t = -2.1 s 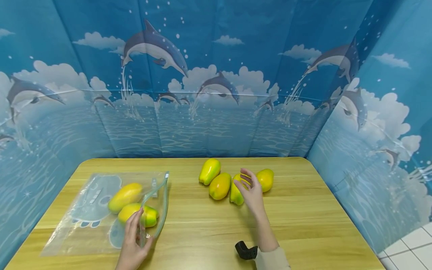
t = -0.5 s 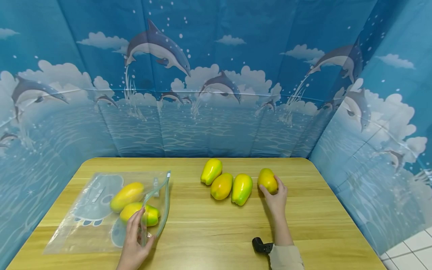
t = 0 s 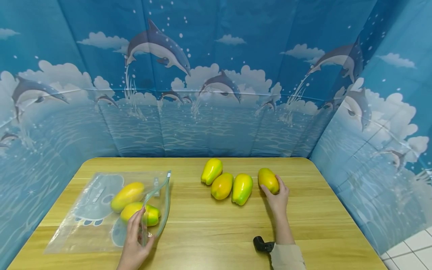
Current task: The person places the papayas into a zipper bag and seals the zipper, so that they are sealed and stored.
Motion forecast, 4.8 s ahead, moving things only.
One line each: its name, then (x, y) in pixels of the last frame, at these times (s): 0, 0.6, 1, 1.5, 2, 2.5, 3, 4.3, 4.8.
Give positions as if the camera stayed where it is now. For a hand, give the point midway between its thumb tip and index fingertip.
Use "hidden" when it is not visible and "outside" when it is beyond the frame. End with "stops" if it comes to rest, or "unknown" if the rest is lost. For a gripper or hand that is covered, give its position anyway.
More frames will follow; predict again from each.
yellow papaya: (268, 181) (269, 180) (264, 173) (238, 174) (211, 185) (189, 200) (179, 213) (163, 218) (159, 219)
right hand: (276, 180) (279, 181) (274, 174) (250, 175) (223, 186) (202, 200) (191, 210) (175, 214) (171, 215)

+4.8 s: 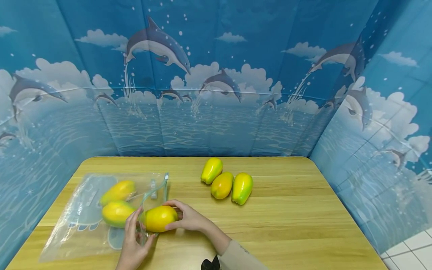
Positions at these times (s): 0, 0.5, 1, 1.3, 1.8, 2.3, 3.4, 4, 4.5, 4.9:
yellow papaya: (159, 219) (154, 219) (150, 218) (146, 219) (142, 220) (137, 219) stops
right hand: (171, 214) (167, 213) (164, 213) (164, 212) (161, 214) (158, 214) (165, 209) (208, 183) (242, 178) (250, 182)

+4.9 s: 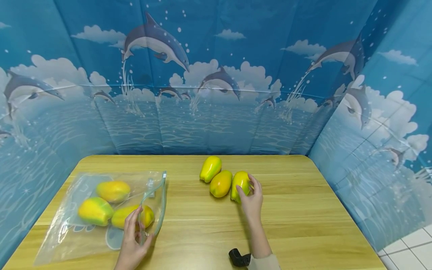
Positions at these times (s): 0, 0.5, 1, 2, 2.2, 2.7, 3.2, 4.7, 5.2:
yellow-green papaya: (240, 185) (241, 186) (243, 186) (245, 185) (245, 184) (232, 177) (214, 181) (168, 205) (162, 205)
right hand: (249, 181) (249, 187) (252, 187) (255, 188) (256, 186) (245, 180) (226, 183) (180, 202) (173, 201)

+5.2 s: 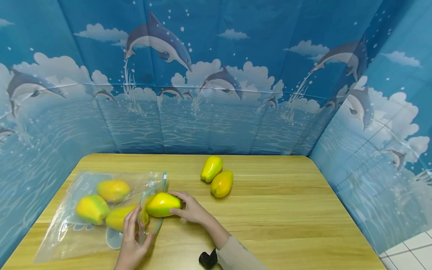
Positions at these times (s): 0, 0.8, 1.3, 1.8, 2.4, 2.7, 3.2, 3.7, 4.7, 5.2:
yellow-green papaya: (164, 205) (153, 205) (147, 203) (142, 200) stops
right hand: (175, 201) (166, 201) (163, 200) (161, 200) (159, 198) (159, 198) (177, 189) (210, 179) (229, 187) (230, 185)

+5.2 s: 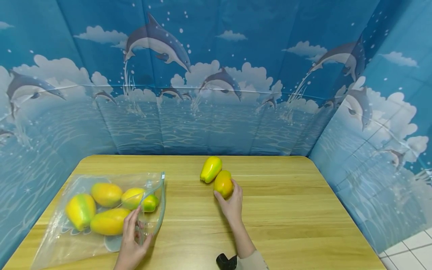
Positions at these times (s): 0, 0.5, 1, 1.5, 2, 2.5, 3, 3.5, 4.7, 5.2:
orange-yellow papaya: (223, 184) (227, 184) (229, 184) (231, 184) (216, 182) (192, 196) (176, 210) (166, 216) (150, 218) (147, 219)
right hand: (230, 186) (234, 187) (237, 187) (240, 185) (227, 183) (206, 195) (190, 206) (179, 211) (160, 213) (159, 213)

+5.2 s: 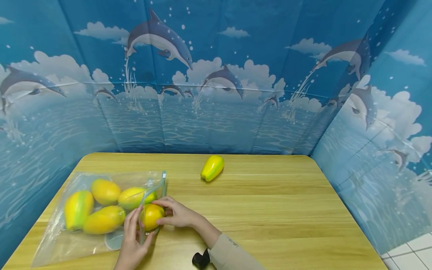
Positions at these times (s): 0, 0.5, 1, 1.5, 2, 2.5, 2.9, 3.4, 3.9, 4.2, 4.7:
orange-yellow papaya: (148, 218) (142, 218) (135, 219) stops
right hand: (160, 211) (159, 211) (156, 212) (157, 211) (184, 181) (208, 163) (218, 157) (221, 159) (223, 161) (223, 163) (223, 165)

